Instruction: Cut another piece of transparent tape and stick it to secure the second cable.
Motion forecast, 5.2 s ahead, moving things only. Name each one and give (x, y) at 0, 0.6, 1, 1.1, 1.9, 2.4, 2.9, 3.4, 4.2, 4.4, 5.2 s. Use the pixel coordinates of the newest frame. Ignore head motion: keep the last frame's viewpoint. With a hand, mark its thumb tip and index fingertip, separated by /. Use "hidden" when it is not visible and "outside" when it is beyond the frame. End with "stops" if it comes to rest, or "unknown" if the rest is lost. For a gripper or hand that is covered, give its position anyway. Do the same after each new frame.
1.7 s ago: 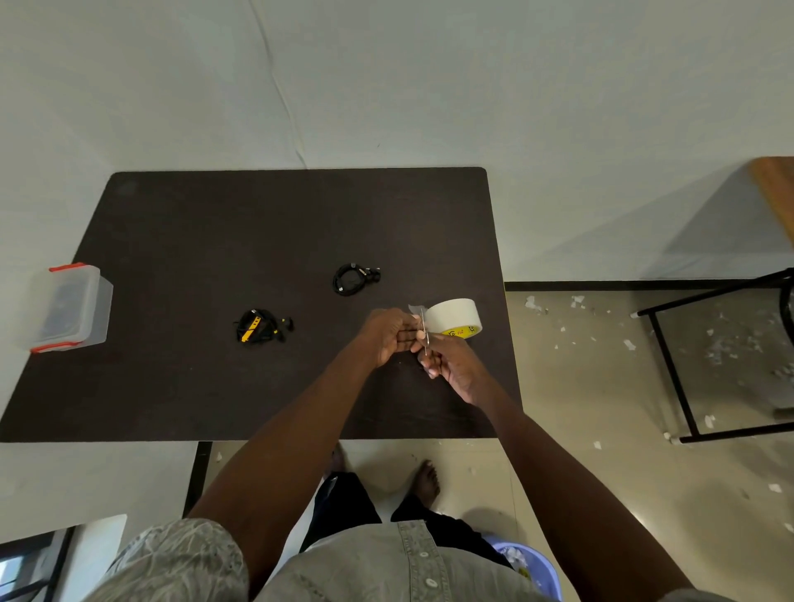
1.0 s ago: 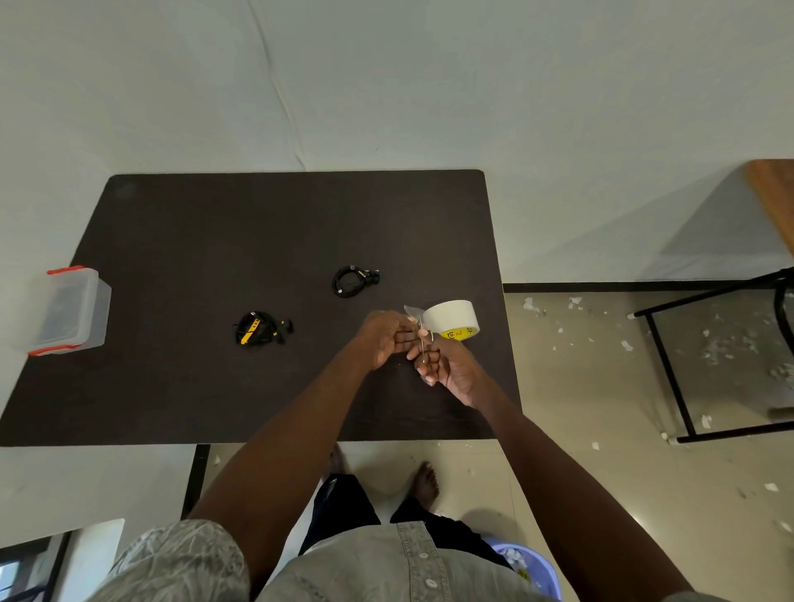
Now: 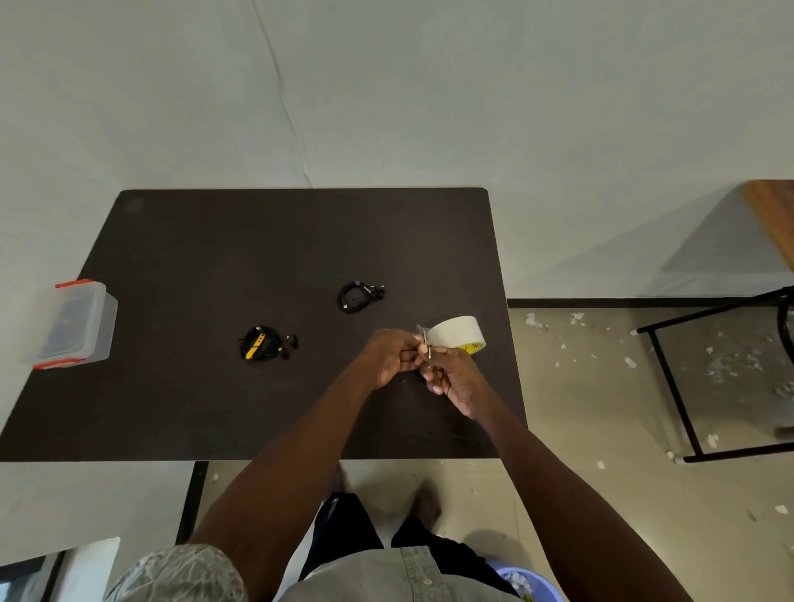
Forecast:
roll of transparent tape: (457, 335) (457, 335) (457, 335) (457, 335) (457, 335) (457, 335) (427, 320) (450, 330) (453, 343) stops
small metal scissors: (428, 349) (426, 349) (419, 352) (421, 351) (422, 373) (424, 394) stops
piece of transparent tape: hidden hidden hidden hidden (402, 325) (399, 325) (398, 327) (381, 321) (382, 324) (378, 323) (273, 303)
left hand: (419, 347)/(425, 342) (415, 345)/(421, 347) (413, 344)/(420, 348) (411, 343)/(418, 345) (401, 338)/(408, 334) (397, 336)/(404, 333) (397, 335)/(402, 332) (385, 331)/(386, 330) (379, 334)/(388, 333) (372, 332)/(382, 333) (265, 308)/(275, 310)
right hand: (421, 358)/(418, 362) (432, 330)/(410, 359) (414, 346)/(407, 360) (413, 350)/(410, 357) (412, 372)/(418, 380) (430, 405)/(432, 398) (446, 328)/(436, 287) (465, 332)/(479, 319) (466, 333)/(477, 332) (408, 317)/(407, 320) (273, 303)/(272, 304)

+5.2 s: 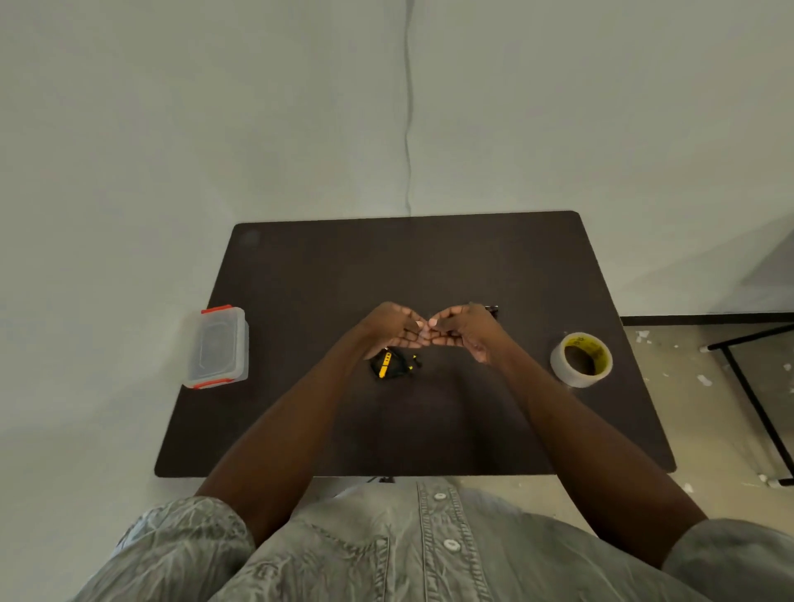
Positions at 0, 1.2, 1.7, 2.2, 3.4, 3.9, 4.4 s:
piece of transparent tape: (427, 325) (418, 353) (418, 357) (411, 344) (430, 275) stops
coiled black cable with yellow strap: (391, 364) (390, 367) (390, 362) (390, 354) (421, 277) stops
left hand: (420, 330)/(425, 332) (386, 358)/(388, 353) (386, 355)/(390, 349) (383, 340)/(388, 338) (422, 259)/(422, 259) (428, 260)/(428, 261) (424, 261)/(429, 262)
right hand: (429, 325)/(428, 326) (425, 350)/(421, 352) (423, 353)/(422, 358) (417, 344)/(416, 343) (444, 279)/(442, 274) (444, 270)/(441, 267) (447, 261)/(447, 268)

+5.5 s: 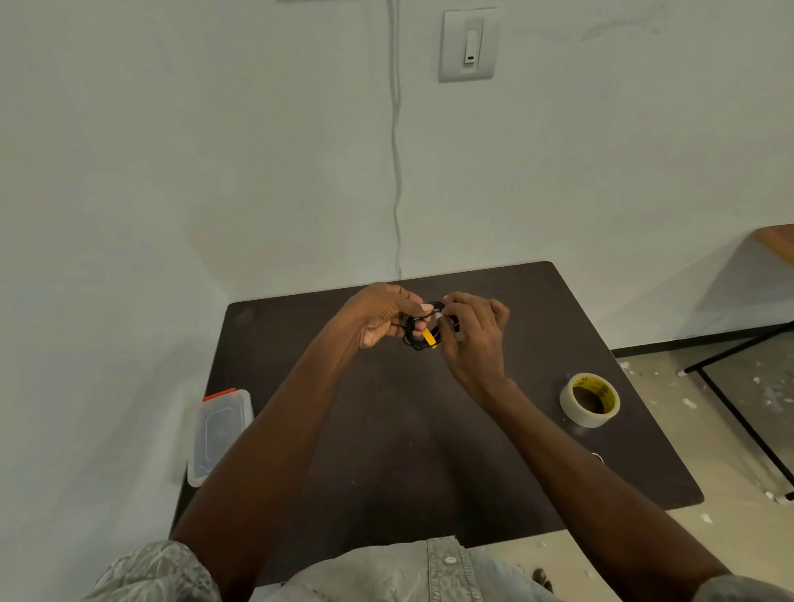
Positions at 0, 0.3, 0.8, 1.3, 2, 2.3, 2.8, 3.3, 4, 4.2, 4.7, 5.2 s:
piece of transparent tape: (435, 314) (436, 314) (433, 311) (436, 308) (450, 295) (441, 303) (432, 302) (428, 297) (430, 300) (428, 299) stops
coiled black cable with yellow strap: (427, 326) (424, 326) (423, 322) (418, 322) (420, 325) (420, 321) (419, 319) (415, 316) (416, 322) (417, 323) (412, 325) (410, 321)
left hand: (431, 312)/(427, 310) (431, 313)/(423, 304) (427, 313)/(423, 300) (421, 312)/(420, 305) (420, 313)/(420, 306) (420, 307)/(419, 301) (421, 304)/(421, 301) (418, 305)/(421, 301) (437, 303)/(425, 297) (435, 297)/(424, 301) (427, 295)/(420, 301) (422, 297)/(420, 301)
right hand: (449, 313)/(448, 313) (445, 312)/(445, 314) (445, 311)/(445, 310) (444, 306)/(444, 305) (452, 297)/(450, 301) (446, 308)/(445, 309) (434, 310)/(439, 307) (430, 306)/(438, 300) (424, 308)/(434, 307) (420, 313)/(432, 309) (418, 314)/(436, 288) (423, 310)/(424, 310)

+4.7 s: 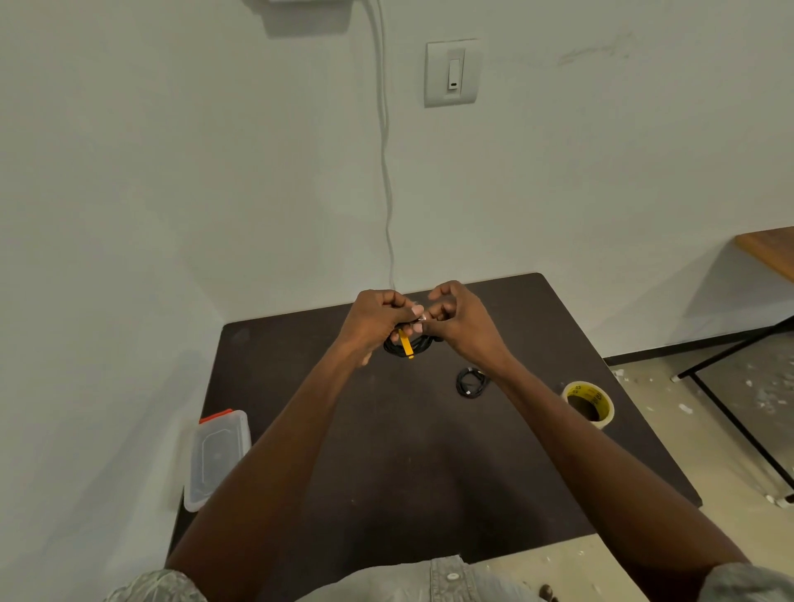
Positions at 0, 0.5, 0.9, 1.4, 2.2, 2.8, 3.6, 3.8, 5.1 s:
piece of transparent tape: (421, 315) (418, 314) (414, 313) (411, 310) (404, 309) (399, 312) (400, 320) (400, 319) hidden
coiled black cable with yellow strap: (408, 338) (406, 334) (404, 334) (404, 329) (393, 331) (391, 332) (389, 345) (390, 345) (382, 343)
left hand: (421, 308)/(415, 314) (417, 310)/(415, 314) (407, 317)/(410, 318) (409, 305)/(405, 314) (394, 319)/(402, 321) (394, 316)/(396, 321) (392, 322)/(395, 327) stops
right hand: (414, 327)/(430, 301) (419, 323)/(419, 322) (418, 320)/(415, 315) (416, 316)/(414, 316) (412, 320)/(412, 306) (404, 313)/(402, 313) (405, 310)/(403, 318) (406, 305)/(404, 318) (401, 324)/(394, 320)

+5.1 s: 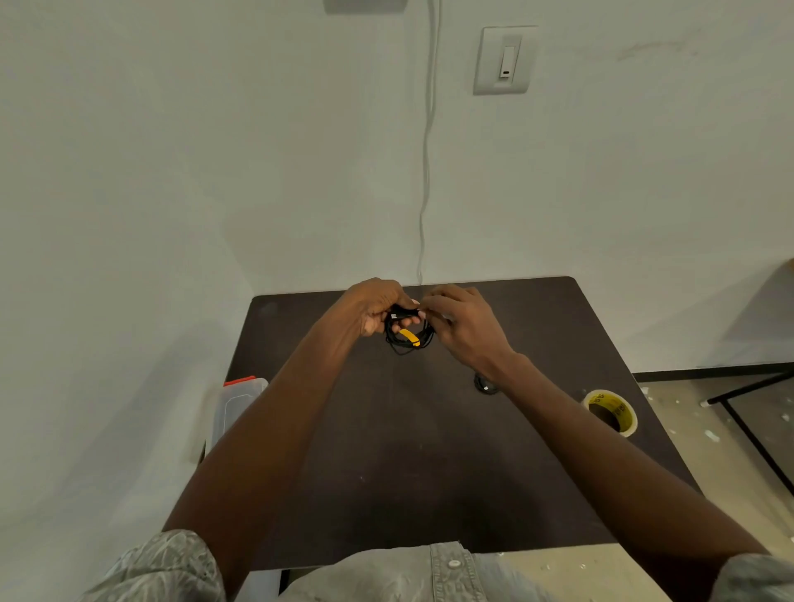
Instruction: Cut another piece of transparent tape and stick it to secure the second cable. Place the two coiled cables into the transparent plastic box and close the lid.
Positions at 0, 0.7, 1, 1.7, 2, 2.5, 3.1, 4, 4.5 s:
coiled black cable with yellow strap: (408, 330) (410, 335) (409, 336) (413, 333) (408, 334) (409, 334) (423, 360) (449, 416) (450, 416)
left hand: (414, 309)/(420, 316) (418, 314)/(420, 315) (416, 314)/(420, 318) (421, 313)/(422, 317) (420, 319)/(416, 317) (418, 314)/(414, 312) (420, 341)/(417, 336) (426, 408)/(426, 406) (382, 408)/(391, 407)
right hand: (429, 313)/(423, 309) (432, 325)/(425, 321) (425, 334)/(425, 334) (428, 319)/(433, 302) (423, 317)/(423, 277) (418, 323)/(428, 310) (427, 348)/(427, 343) (456, 408)/(464, 405) (461, 399)/(470, 401)

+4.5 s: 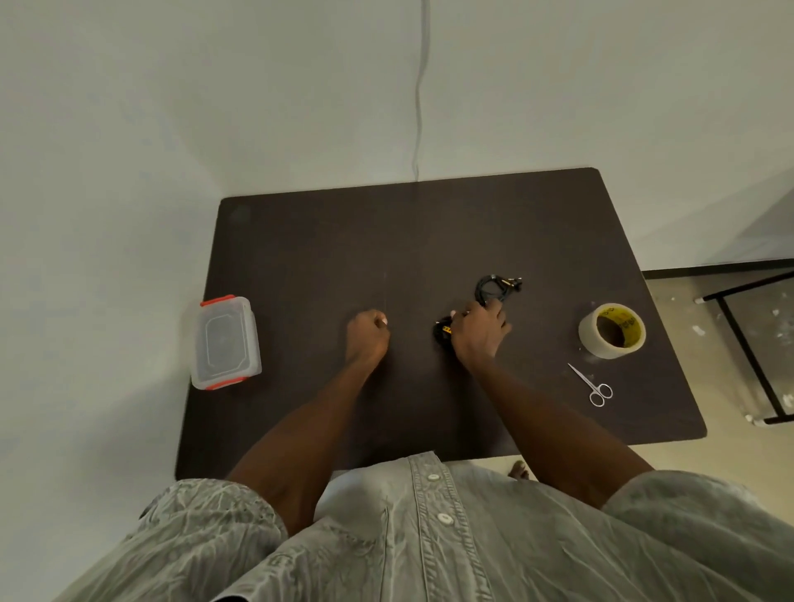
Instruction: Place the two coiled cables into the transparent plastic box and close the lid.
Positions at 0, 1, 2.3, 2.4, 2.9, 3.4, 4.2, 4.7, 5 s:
coiled black cable with yellow strap: (448, 331) (457, 332) (457, 332) (457, 332) (457, 332) (457, 332) (481, 325) (383, 323) (371, 340)
coiled black cable: (495, 289) (495, 289) (495, 289) (495, 289) (495, 289) (495, 289) (506, 293) (430, 312) (400, 336)
clear plastic box with red latches: (227, 343) (338, 326) (393, 341) (392, 341) (386, 335) (377, 333) (385, 335) stops
clear plastic lid: (223, 341) (339, 321) (393, 338) (389, 316) (313, 312) (313, 320) stops
left hand: (376, 325)/(386, 323) (361, 362)/(361, 332) (387, 371)/(385, 308) (386, 355)/(373, 298) (339, 303)/(302, 310) (423, 323)/(421, 321) (468, 319)/(466, 321) (361, 311)/(355, 314) (351, 325)/(345, 323)
right hand: (460, 313)/(470, 314) (404, 311)/(412, 321) (435, 342)/(433, 341) (438, 341)/(431, 340) (454, 333)/(442, 342) (514, 307)/(509, 306) (520, 293)/(521, 295) (440, 315)/(446, 319) (414, 330)/(425, 329)

